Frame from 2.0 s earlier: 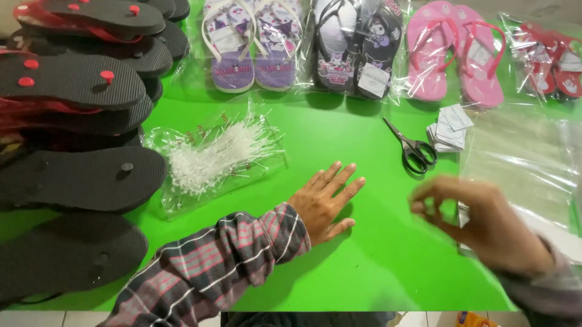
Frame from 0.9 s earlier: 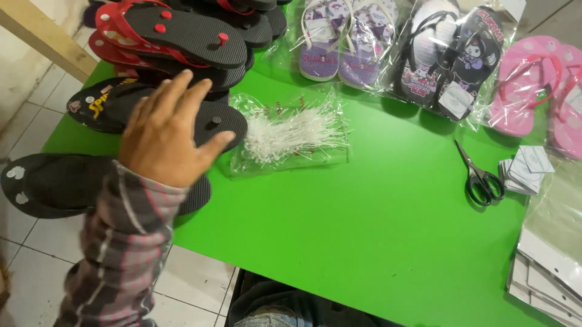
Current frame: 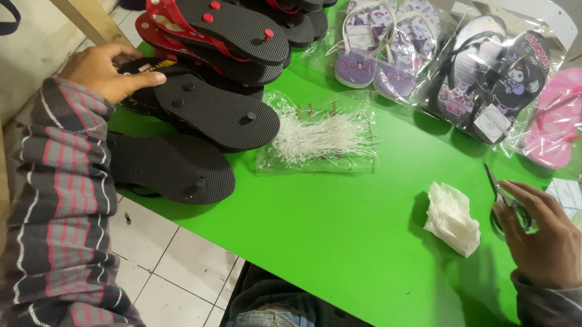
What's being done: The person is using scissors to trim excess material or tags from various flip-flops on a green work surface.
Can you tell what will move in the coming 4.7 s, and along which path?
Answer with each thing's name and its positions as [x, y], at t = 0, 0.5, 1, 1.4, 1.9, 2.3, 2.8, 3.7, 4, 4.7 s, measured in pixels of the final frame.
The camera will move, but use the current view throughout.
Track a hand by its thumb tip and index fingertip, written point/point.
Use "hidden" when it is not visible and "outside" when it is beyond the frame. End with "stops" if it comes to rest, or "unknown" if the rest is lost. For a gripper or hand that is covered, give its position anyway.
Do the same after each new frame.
black-handled scissors: [501, 199] [501, 199] [500, 201] [491, 207] [527, 191] [517, 206] [532, 210] outside outside outside
black Spider-Man flip-flop: [214, 108] [210, 108] [227, 96] [442, 188] [438, 185] [418, 186] [447, 176] [459, 191] [471, 195] [489, 134]
black Spider-Man flip-flop with size sticker: [159, 86] [148, 74] [141, 51] [394, 125] [412, 160] [383, 158] [405, 159] [421, 147] stops
left hand: [161, 77]/[142, 60] [149, 72]/[128, 42] [140, 51]/outside [371, 126]/[365, 77] [403, 170]/[400, 122] [395, 203]/[423, 159] [419, 188]/[440, 149] [409, 200]/[445, 148] [446, 174]/[444, 154] [471, 166]/[466, 151]
right hand: [497, 210]/[504, 185] [496, 239]/[508, 212] [496, 223]/[507, 202] [491, 223]/[497, 203] [504, 208]/[521, 190] [478, 214]/[504, 192] [487, 212]/[517, 197] [535, 211]/[550, 201] [543, 210]/[559, 200] [522, 196]/[541, 177]

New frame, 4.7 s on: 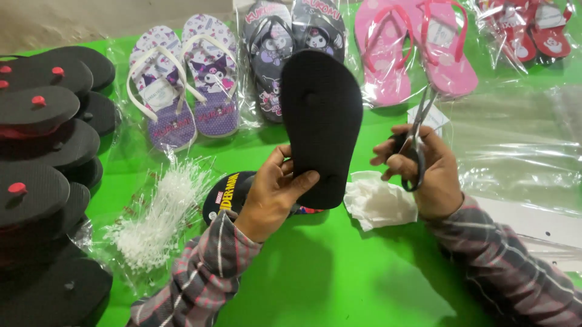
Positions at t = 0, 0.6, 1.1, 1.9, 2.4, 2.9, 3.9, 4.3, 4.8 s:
black-handled scissors: [414, 141] [384, 171] [381, 167] [370, 218] [365, 220] [365, 218] [376, 217] [391, 196] [394, 190]
black Spider-Man flip-flop: [321, 127] [312, 144] [314, 160] [259, 175] [262, 172] [264, 171] [286, 168] [302, 154] [306, 159]
left hand: [318, 175]/[311, 156] [320, 161]/[306, 123] [336, 200]/[322, 146] [319, 214]/[297, 178] [318, 210]/[298, 174] [317, 207]/[300, 175] [330, 212]/[310, 181] [330, 206]/[321, 197] [337, 224]/[320, 193]
right hand: [385, 164]/[393, 132] [359, 185]/[368, 158] [366, 186]/[357, 162] [357, 223]/[360, 203] [360, 221]/[358, 202] [360, 218]/[361, 204] [350, 234]/[353, 197] [362, 209]/[367, 180] [365, 204]/[368, 173]

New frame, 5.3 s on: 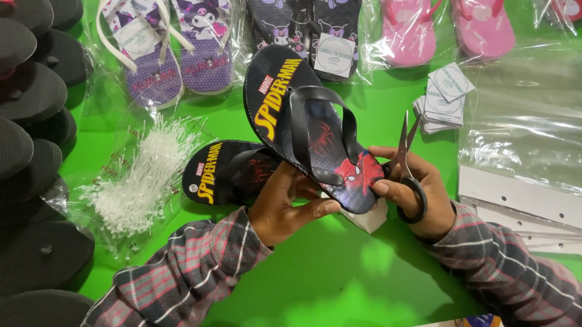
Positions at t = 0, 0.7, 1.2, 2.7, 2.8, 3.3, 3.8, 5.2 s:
black-handled scissors: [403, 165] [395, 197] [377, 189] [364, 199] stops
black Spider-Man flip-flop: [311, 129] [264, 133] [260, 130] [270, 126] [270, 126] [270, 125] [272, 128] [275, 133]
left hand: [338, 206]/[329, 166] [318, 192]/[309, 148] [316, 183]/[314, 148] [316, 189]/[300, 142] [316, 188]/[300, 141] [317, 190]/[297, 135] [320, 194]/[298, 139] [323, 197]/[302, 145]
right hand: [373, 183]/[375, 150] [370, 221]/[379, 162] [371, 210]/[375, 174] [370, 216]/[369, 189] [369, 215]/[369, 189] stops

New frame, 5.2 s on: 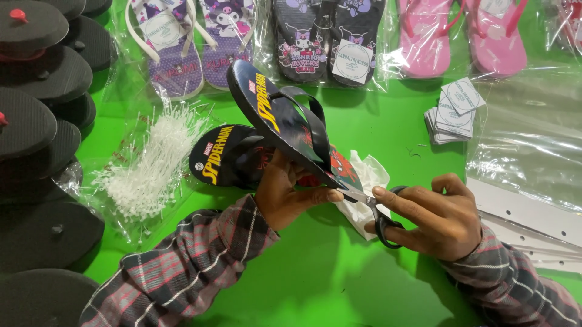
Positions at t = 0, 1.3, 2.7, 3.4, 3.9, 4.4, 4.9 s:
black Spider-Man flip-flop: [293, 130] [299, 132] [296, 124] [280, 118] stops
left hand: [336, 196]/[318, 144] [340, 197]/[331, 152] [320, 175]/[313, 124] [323, 170]/[302, 124] [327, 172]/[304, 129] stops
right hand: [375, 214]/[380, 190] [377, 215]/[379, 189] [370, 219]/[368, 193] [373, 216]/[371, 187] [372, 217]/[369, 190] [376, 210]/[371, 184] [378, 211]/[374, 186]

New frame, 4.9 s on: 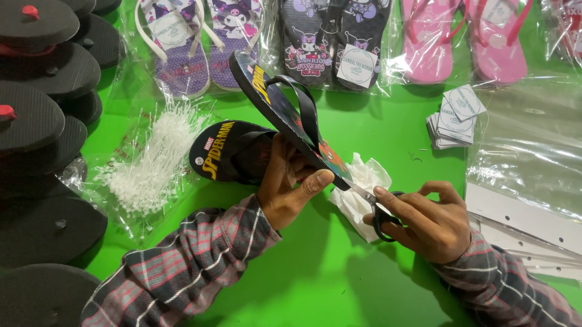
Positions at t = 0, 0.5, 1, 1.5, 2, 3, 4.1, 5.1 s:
black-handled scissors: [375, 202] [387, 190] [374, 190] [369, 197] [369, 212] [388, 218] [385, 221] [442, 191]
black Spider-Man flip-flop: [290, 120] [287, 124] [338, 131] [340, 143] [327, 122] [315, 141] [349, 150] [358, 161]
left hand: [333, 174]/[310, 130] [330, 172]/[316, 140] [336, 177]/[326, 150] [323, 180]/[328, 150] [337, 189]/[289, 126] [345, 191]/[327, 157] [327, 179]/[354, 160] [306, 161]/[306, 127]
right hand: [380, 214]/[376, 189] [378, 211]/[394, 182] [381, 205]/[378, 177] [379, 211]/[373, 182] [356, 242]/[370, 200] [369, 212]/[382, 202] [358, 225]/[375, 204] [410, 192]/[427, 168]

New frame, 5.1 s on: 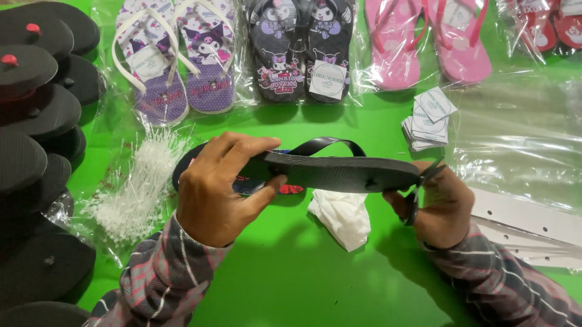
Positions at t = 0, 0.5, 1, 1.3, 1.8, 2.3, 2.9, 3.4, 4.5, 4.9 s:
black-handled scissors: [418, 191] [375, 197] [381, 198] [379, 199] [374, 204] [373, 205] [370, 204] stops
black Spider-Man flip-flop: [332, 170] [290, 187] [281, 187] [278, 185] [273, 184] [273, 184] [274, 184] [275, 183] stops
left hand: [280, 174]/[275, 143] [323, 204]/[318, 160] [327, 236]/[311, 161] [326, 222]/[312, 165] [317, 218]/[309, 171] [316, 216]/[313, 173] [316, 216]/[313, 173] [316, 215]/[315, 175] [312, 213]/[318, 179] [307, 216]/[316, 184]
right hand: [389, 195]/[401, 170] [359, 211]/[366, 176] [378, 225]/[386, 187] [378, 223]/[379, 190] [374, 223]/[375, 194] [372, 225]/[375, 195] [371, 224]/[373, 195] [370, 226]/[372, 194] [372, 223]/[371, 194] [372, 219]/[371, 193]

